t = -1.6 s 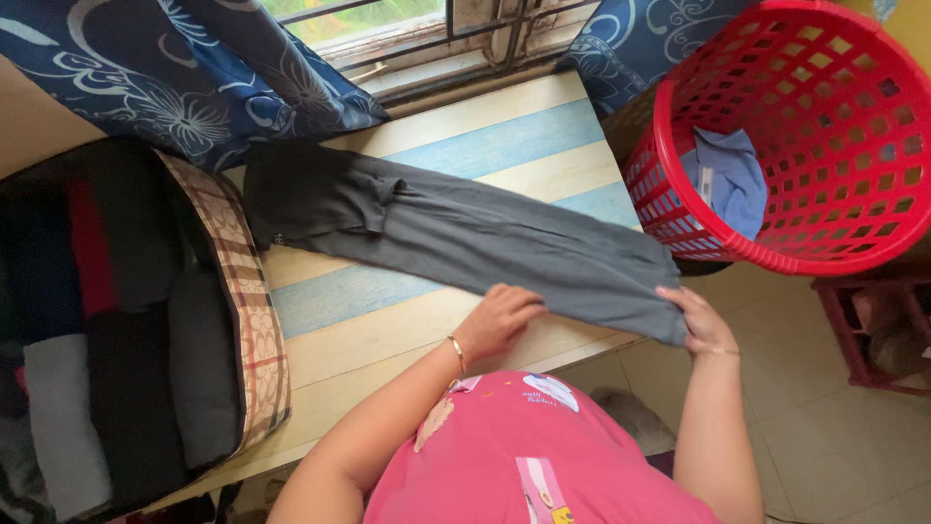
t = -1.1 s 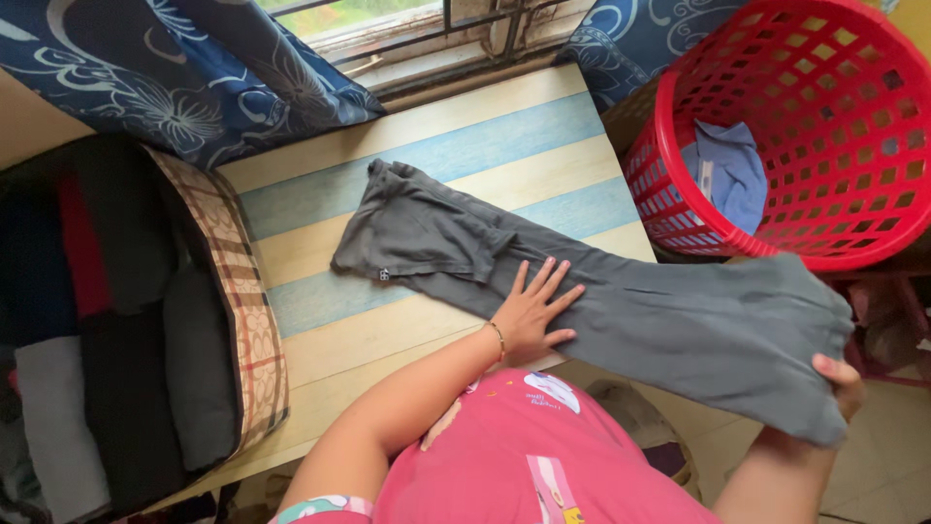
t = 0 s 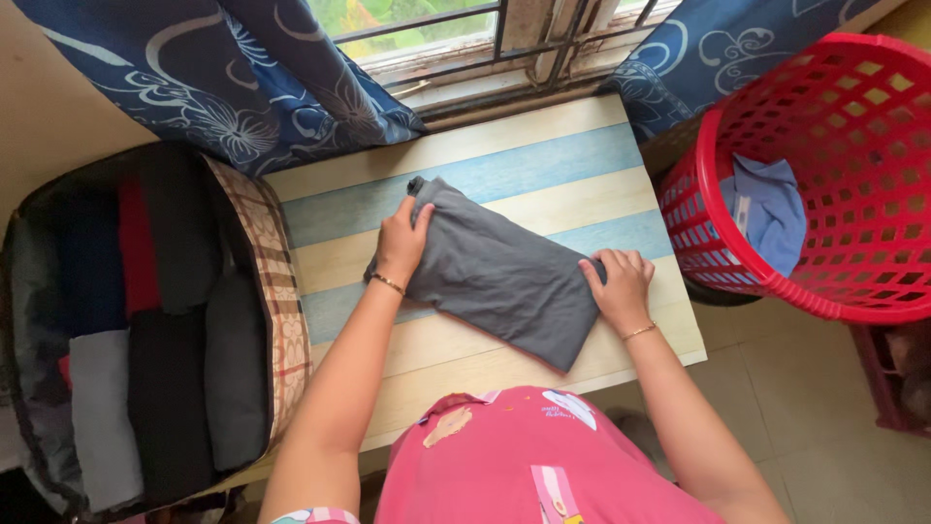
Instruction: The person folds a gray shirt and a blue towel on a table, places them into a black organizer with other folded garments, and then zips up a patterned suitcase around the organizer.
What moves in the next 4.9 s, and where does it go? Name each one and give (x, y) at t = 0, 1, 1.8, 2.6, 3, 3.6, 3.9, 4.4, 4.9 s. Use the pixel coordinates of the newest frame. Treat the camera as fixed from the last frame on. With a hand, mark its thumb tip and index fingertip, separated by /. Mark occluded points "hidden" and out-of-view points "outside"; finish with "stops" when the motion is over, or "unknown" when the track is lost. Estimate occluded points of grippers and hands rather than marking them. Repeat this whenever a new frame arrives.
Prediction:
gray garment: (498, 272) (486, 266) (486, 263) (500, 254) (449, 251) (451, 171) (465, 259) (458, 265) (460, 251)
left hand: (431, 207)/(418, 204) (431, 218)/(432, 184) (393, 266)/(392, 238) (425, 328)/(410, 328) (369, 272)/(359, 250) (370, 222)/(366, 195) (413, 364)/(432, 348) (439, 367)/(442, 357) (448, 366)/(425, 305)
right hand: (582, 265)/(594, 262) (505, 305)/(556, 249) (586, 288)/(570, 250) (408, 261)/(396, 238) (541, 211)/(539, 182) (555, 170)/(564, 147) (546, 332)/(538, 320) (530, 352)/(517, 339) (523, 295)/(519, 288)

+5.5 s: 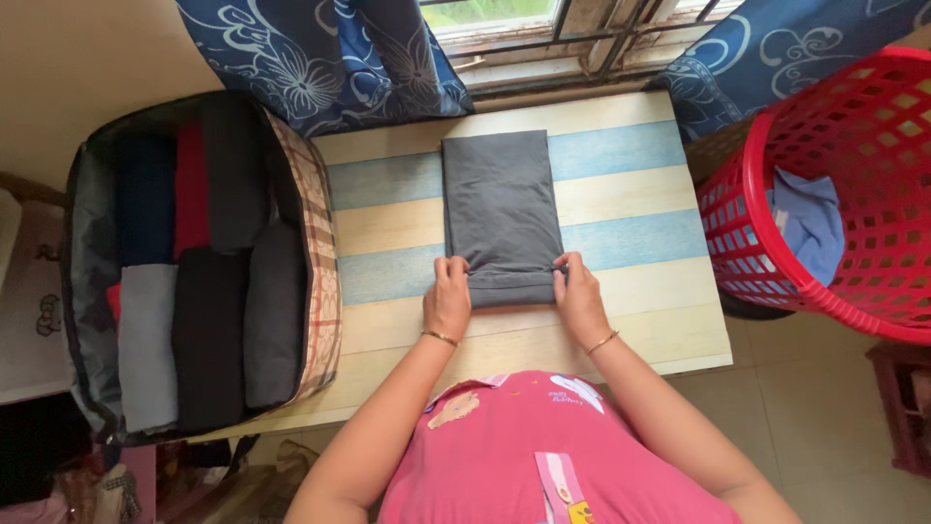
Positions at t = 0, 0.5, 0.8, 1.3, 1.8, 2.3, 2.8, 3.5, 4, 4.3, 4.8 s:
gray garment: (500, 218) (500, 217) (501, 216) (499, 216) (501, 218) (501, 214) (507, 243) stops
left hand: (463, 275)/(463, 266) (473, 310)/(485, 291) (476, 309)/(486, 281) (472, 270)/(473, 259) (471, 256)/(476, 245) (483, 287)/(486, 248) (481, 286)/(481, 269) (536, 298)/(522, 250) stops
right hand: (557, 272)/(562, 262) (548, 294)/(535, 281) (531, 307)/(522, 268) (529, 270)/(528, 259) (525, 250)/(547, 244) (524, 285)/(518, 254) (528, 297)/(521, 274) (557, 199)/(559, 223) (556, 185)/(569, 185) (548, 184)/(552, 168) (473, 177)/(483, 171)

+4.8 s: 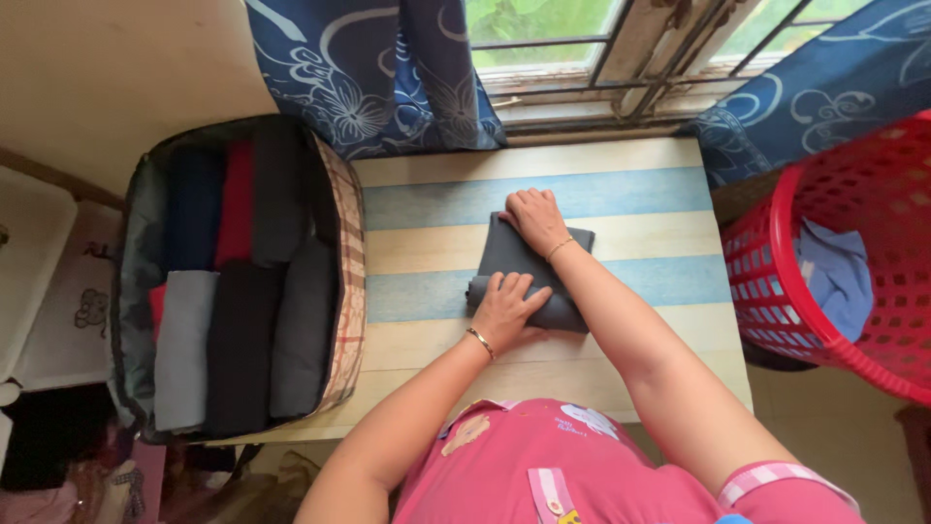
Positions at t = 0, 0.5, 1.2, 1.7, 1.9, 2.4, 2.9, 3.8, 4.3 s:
gray garment: (529, 274) (535, 283) (536, 280) (537, 273) (533, 276) (530, 276) (534, 275) (543, 265) (544, 256)
left hand: (546, 337)/(549, 289) (541, 343)/(550, 290) (542, 339)/(549, 291) (537, 332)/(543, 287) (522, 294)/(522, 282) (492, 230)/(479, 234) (526, 275)/(519, 269) (541, 286)/(541, 256) (544, 291)/(536, 235)
right hand: (498, 213)/(508, 209) (584, 250)/(582, 244) (592, 236)/(600, 245) (534, 299)/(534, 271) (521, 318)/(520, 270) (516, 316)/(515, 289) (519, 327)/(515, 288) (547, 287)/(549, 263) (547, 262)/(558, 243)

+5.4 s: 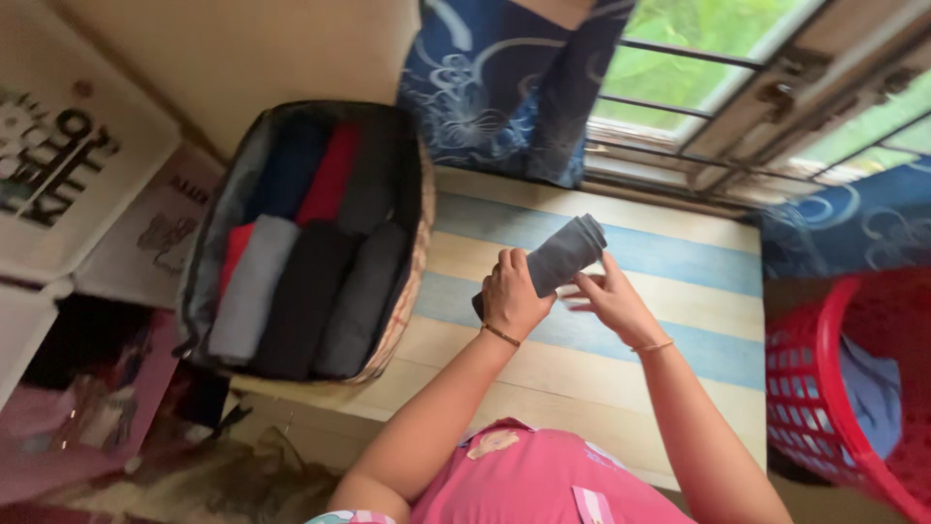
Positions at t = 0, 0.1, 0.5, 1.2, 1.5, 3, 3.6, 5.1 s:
gray garment: (550, 262) (515, 258) (337, 166) (306, 145) (318, 145) (348, 136) stops
blue towel: (870, 396) (870, 396) (870, 396) (870, 396) (870, 396) (870, 396) (870, 396) (841, 381)
left hand: (553, 294)/(525, 258) (527, 286)/(498, 252) (383, 196)/(321, 162) (313, 138)/(295, 147) (320, 141)/(310, 112) (375, 122)/(366, 113) (845, 401)/(845, 395) (800, 424)/(786, 416)
right hand: (573, 274)/(587, 249) (547, 254)/(541, 230) (373, 135)/(367, 130) (325, 123)/(341, 95) (346, 139)/(339, 99) (547, 249)/(544, 232) (838, 454)/(852, 453) (771, 408)/(782, 443)

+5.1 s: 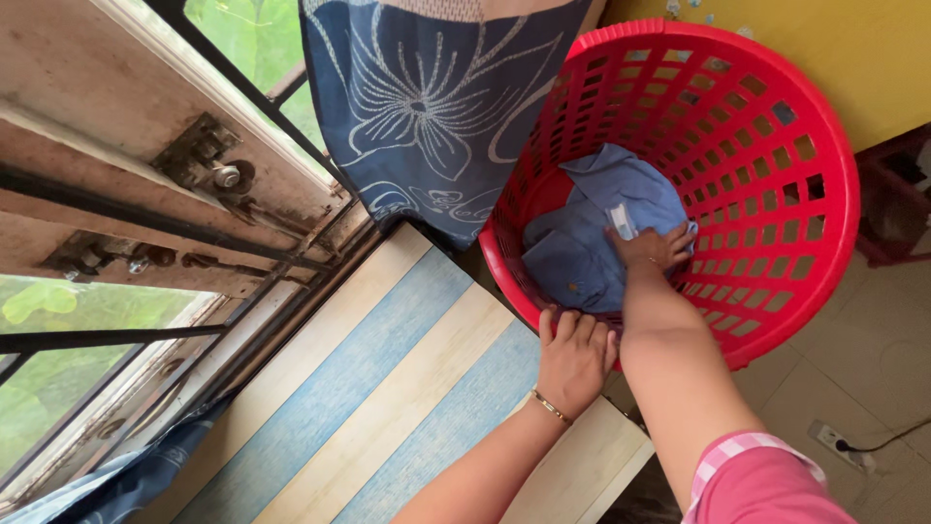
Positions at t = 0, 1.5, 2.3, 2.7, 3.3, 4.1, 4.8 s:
blue towel: (604, 226) hidden outside outside outside (400, 484) outside
left hand: (612, 335)/(600, 333) (585, 376)/(586, 298) outside outside outside (283, 414)/(255, 416) outside
right hand: (611, 232)/(647, 237) outside (384, 466)/(374, 448) outside/(160, 509) (498, 479)/(480, 461) (381, 328)/(393, 313) (426, 490)/(422, 476)

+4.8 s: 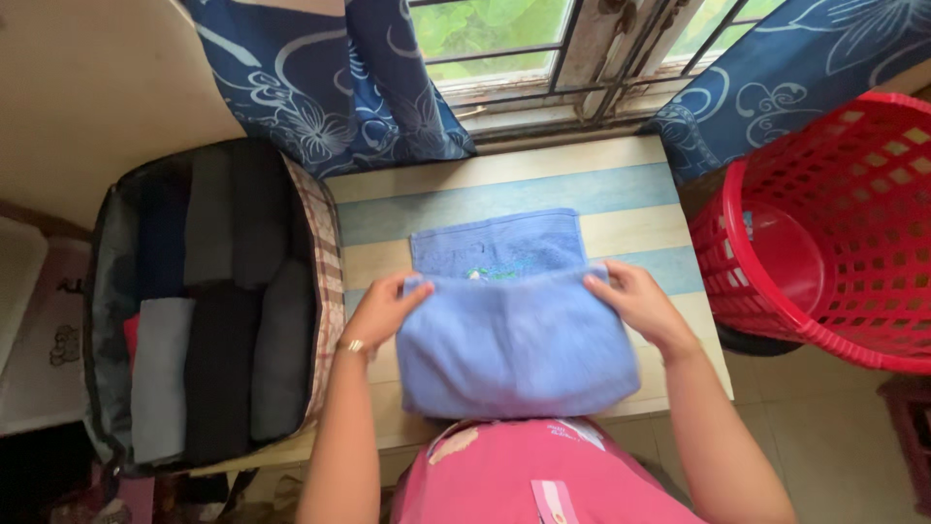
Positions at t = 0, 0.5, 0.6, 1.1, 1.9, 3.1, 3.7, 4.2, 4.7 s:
blue towel: (512, 317) (508, 311) (506, 311) (513, 191) (523, 176) (509, 281) (520, 280) (518, 269) (519, 266)
left hand: (430, 290)/(431, 288) (421, 241)/(411, 233) (422, 244)/(412, 232) (373, 172)/(366, 176) (366, 124)/(364, 124) (419, 251)/(412, 248) (438, 247)/(444, 235) (471, 342)/(467, 326) (469, 365)/(478, 336)
right hand: (588, 284)/(581, 280) (559, 221)/(565, 208) (557, 225)/(560, 208) (658, 152)/(666, 144) (723, 82)/(720, 78) (588, 241)/(598, 237) (504, 347)/(497, 319) (569, 298)/(543, 278) (551, 354)/(543, 337)

